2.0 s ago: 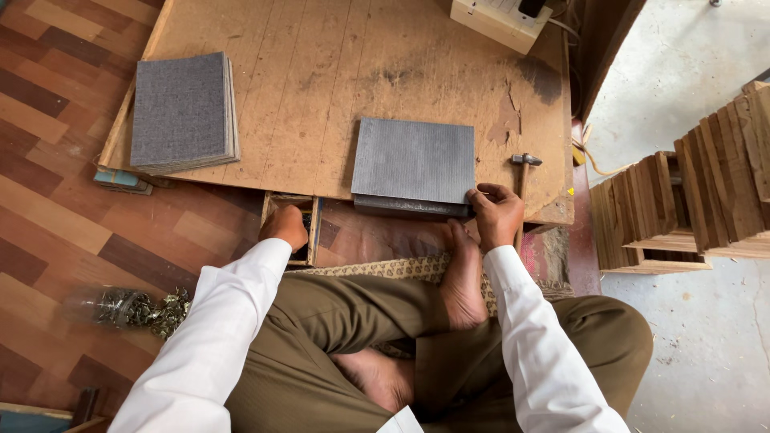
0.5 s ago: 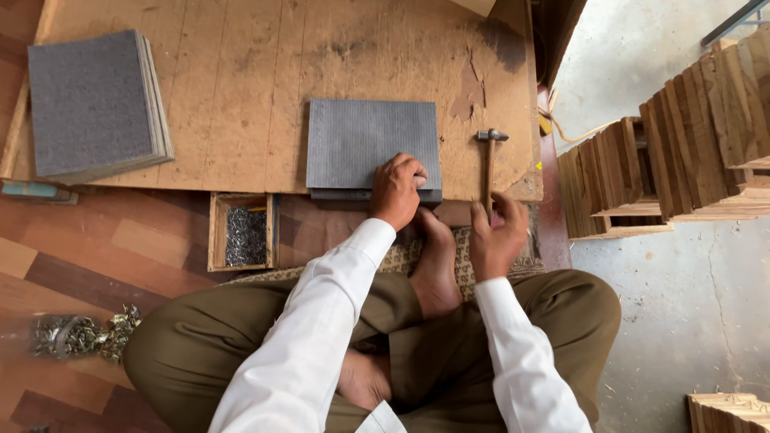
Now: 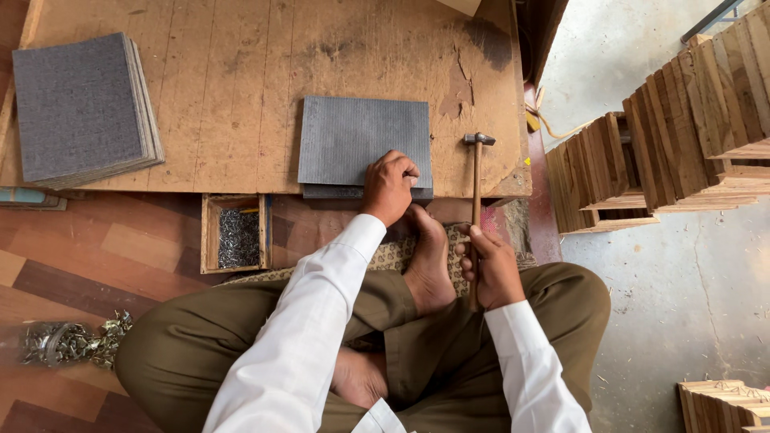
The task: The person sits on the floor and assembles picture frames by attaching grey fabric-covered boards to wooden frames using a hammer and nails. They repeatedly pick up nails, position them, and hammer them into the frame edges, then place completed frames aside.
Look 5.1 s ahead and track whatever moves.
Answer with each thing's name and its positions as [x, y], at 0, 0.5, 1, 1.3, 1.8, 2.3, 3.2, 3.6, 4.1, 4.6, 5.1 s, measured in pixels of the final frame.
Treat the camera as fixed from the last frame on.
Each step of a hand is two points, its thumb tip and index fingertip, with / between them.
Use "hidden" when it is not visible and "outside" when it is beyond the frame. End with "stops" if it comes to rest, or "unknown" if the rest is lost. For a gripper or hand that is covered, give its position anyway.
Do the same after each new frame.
wooden frame with grey backing board: [365, 142] [364, 139] [363, 135] [359, 139] [350, 142] [348, 144] [348, 148] [360, 146] stops
small hammer with wooden handle: [476, 192] [447, 217] [433, 227] [443, 219] [435, 209] [441, 214] [428, 222] [387, 219] stops
left hand: [412, 178]/[413, 178] [407, 183]/[409, 182] [405, 183]/[407, 181] [392, 178]/[397, 174] [388, 178]/[393, 174] [386, 176]/[389, 173] [349, 194]/[355, 176] [313, 195]/[309, 182] [220, 232]/[227, 228] [228, 245]/[234, 242] [237, 220]/[241, 221]
right hand: [475, 229]/[462, 230] [453, 285]/[456, 272] [449, 285]/[458, 271] [449, 284]/[455, 270] [450, 276]/[457, 262] [442, 277]/[449, 263] [441, 278]/[447, 266] [409, 274]/[416, 259] stops

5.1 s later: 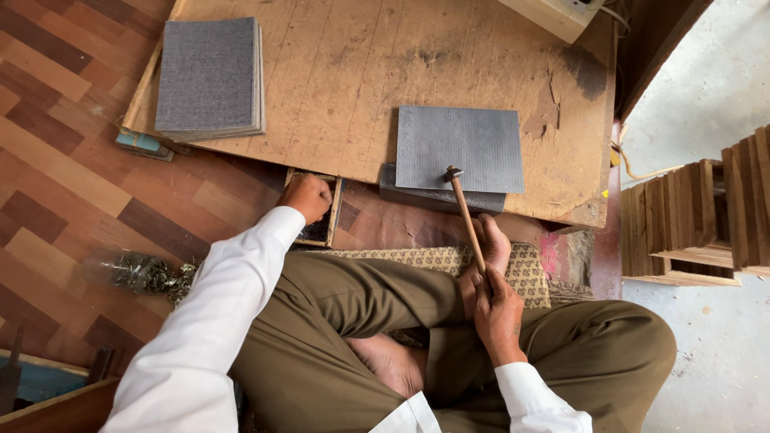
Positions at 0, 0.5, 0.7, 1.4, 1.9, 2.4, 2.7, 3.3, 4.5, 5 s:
wooden frame with grey backing board: [460, 149] [460, 149] [460, 149] [459, 148] [456, 147] [454, 148] [455, 146] [454, 145] [458, 152] [439, 152]
small hammer with wooden handle: [468, 221] [465, 222] [465, 222] [461, 223] [441, 223] [452, 217] [440, 216] [432, 218] [532, 230] [539, 230]
left hand: [326, 197]/[329, 199] [403, 176]/[406, 177] [405, 177]/[409, 175] [410, 183]/[411, 181] [407, 183]/[407, 181] [401, 185]/[408, 169] [396, 183]/[406, 163] [394, 184]/[401, 155] [463, 198]/[464, 198] [409, 170]/[402, 164]
right hand: [478, 276]/[484, 263] [478, 279]/[484, 264] [478, 277]/[484, 262] [474, 279]/[479, 266] [460, 278]/[466, 262] [469, 278]/[474, 259] [461, 271]/[466, 255] [457, 271]/[462, 256] [513, 264]/[506, 269] [520, 264]/[514, 272]

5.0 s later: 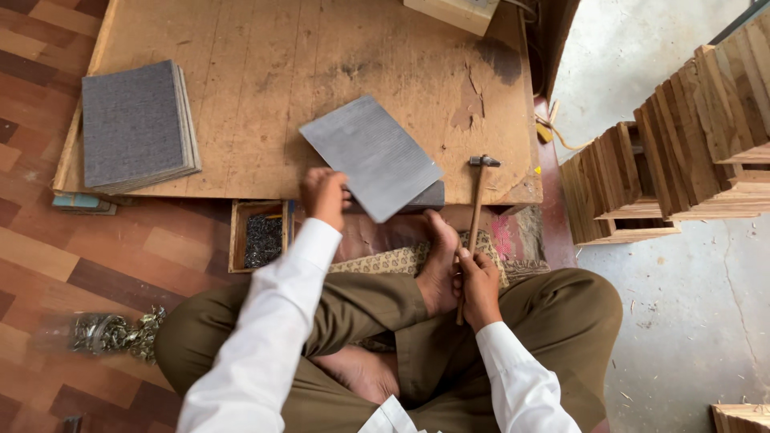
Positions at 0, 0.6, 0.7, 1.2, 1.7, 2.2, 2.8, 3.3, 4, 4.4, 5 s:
wooden frame with grey backing board: [371, 158] [368, 145] stops
small hammer with wooden handle: [475, 214] [470, 214] [471, 212] [467, 212] [470, 214] [471, 219] [470, 215] [410, 227] [419, 226] [423, 224] [412, 218]
left hand: [343, 180]/[336, 175] [303, 172]/[297, 168] [278, 211]/[277, 210] [263, 243]/[268, 240] [260, 237]/[261, 237] [355, 195]/[358, 194] [370, 189]/[373, 189] [373, 192]/[374, 191] [369, 190]/[372, 191] [367, 191]/[371, 192] [362, 194]/[364, 184]
right hand: [464, 250]/[460, 259] [458, 250]/[454, 258] [459, 251]/[455, 258] [454, 251]/[450, 258] [457, 253]/[451, 260] [457, 256]/[455, 264] [461, 253]/[452, 255] [429, 277]/[436, 266] [435, 277]/[444, 263] [437, 275]/[446, 262] [430, 276]/[439, 260]

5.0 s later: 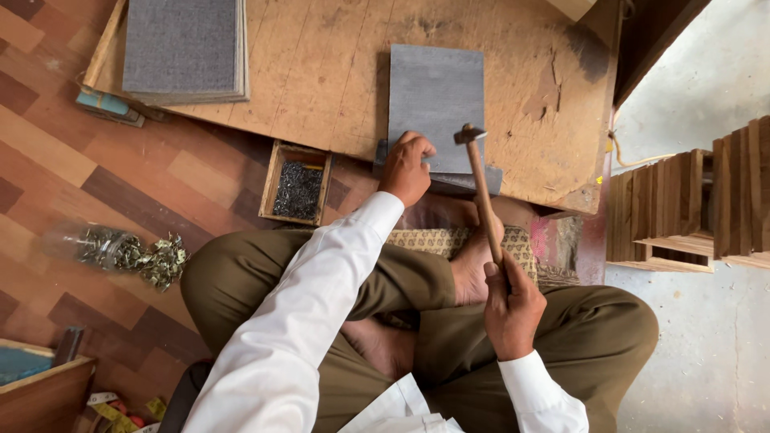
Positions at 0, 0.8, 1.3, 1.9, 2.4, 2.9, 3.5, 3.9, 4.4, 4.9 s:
wooden frame with grey backing board: [436, 109] [435, 108] [435, 110] [449, 56] [450, 138] [453, 113] [442, 113] [446, 118] stops
small hammer with wooden handle: [484, 202] [485, 211] [487, 208] [533, 225] [520, 211] stops
small triangular metal hanger: hidden hidden hidden hidden hidden hidden hidden hidden [359, 234] [478, 200]
left hand: [424, 164]/[430, 154] [423, 162]/[430, 140] [428, 172]/[433, 153] [404, 77]/[409, 67] [345, 132]/[351, 129] [125, 220]/[114, 212] [158, 265]/[154, 259] [129, 269]/[126, 263] [345, 225]/[346, 222] [415, 174]/[394, 147]
right hand: [490, 267]/[502, 253] [489, 268]/[498, 251] [492, 266]/[494, 259] [526, 252]/[542, 239] [518, 198]/[502, 200] [474, 183]/[471, 171] [459, 181]/[460, 167] [454, 188]/[461, 174] [388, 242]/[391, 220] [479, 204]/[476, 203]

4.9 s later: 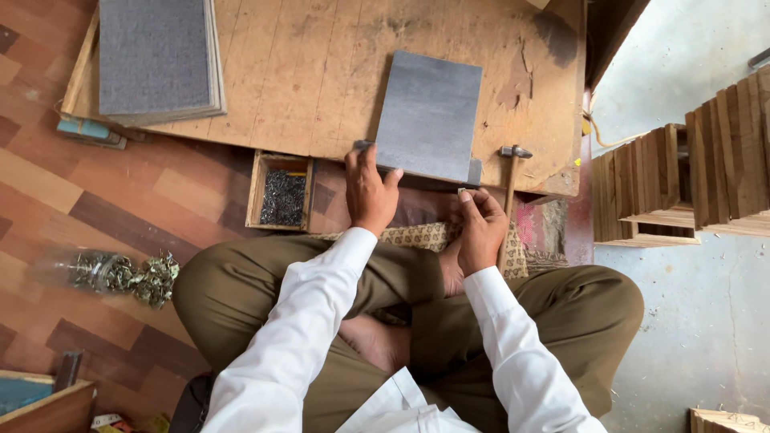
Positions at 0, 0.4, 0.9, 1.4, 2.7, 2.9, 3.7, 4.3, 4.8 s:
wooden frame with grey backing board: [428, 118] [433, 123] [426, 133] [427, 135] [425, 134] [425, 134] [425, 110] stops
small triangular metal hanger: [463, 191] [473, 186] [427, 197] [431, 199] [425, 198] [426, 199] [425, 175] stops
left hand: [398, 171]/[375, 145] [398, 187]/[383, 171] [411, 192]/[410, 182] [413, 194]/[412, 189] [415, 195]/[417, 193] [415, 195]/[417, 192] [410, 172]/[410, 182] [300, 196]/[302, 193] [291, 203]/[290, 197]
right hand: [464, 194]/[461, 194] [479, 184]/[477, 184] [432, 198]/[427, 199] [438, 198]/[433, 200] [435, 194]/[428, 197] [436, 196]/[429, 197] [493, 226]/[511, 212] [491, 234]/[494, 225] [492, 233]/[495, 224]

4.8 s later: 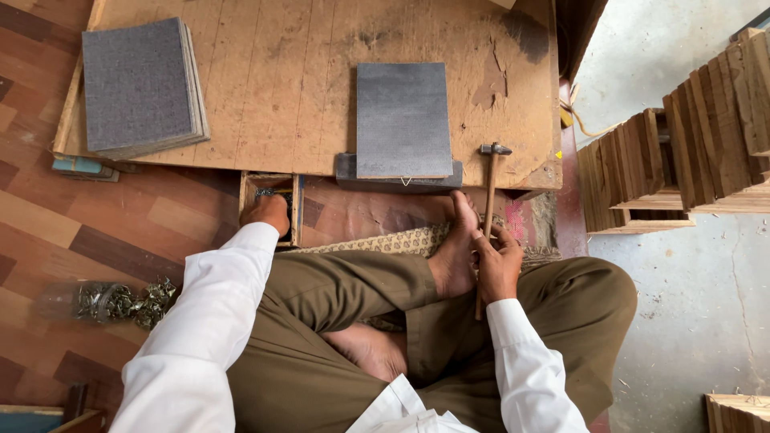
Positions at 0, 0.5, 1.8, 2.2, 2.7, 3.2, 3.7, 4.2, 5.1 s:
wooden frame with grey backing board: [403, 120] [403, 120] [403, 118] [402, 117] [402, 116] [400, 117] [400, 116] [399, 117] [451, 143]
small hammer with wooden handle: [490, 202] [489, 202] [487, 200] [447, 210] [440, 212] [463, 204] [431, 216] [468, 204] [486, 241]
left hand: [279, 219]/[279, 213] [277, 211]/[274, 206] [402, 166]/[403, 168] [405, 172]/[406, 171] [402, 170]/[405, 170] [392, 167]/[393, 164] [388, 169]/[389, 168] [391, 171]/[393, 168] [369, 122]/[368, 125]
right hand: [476, 232]/[479, 223] [476, 232]/[477, 224] [484, 244]/[470, 244] [455, 266]/[459, 258] [453, 271]/[461, 260] [464, 271]/[471, 254] [453, 270]/[458, 255] [473, 263]/[477, 253] [499, 252]/[519, 229]

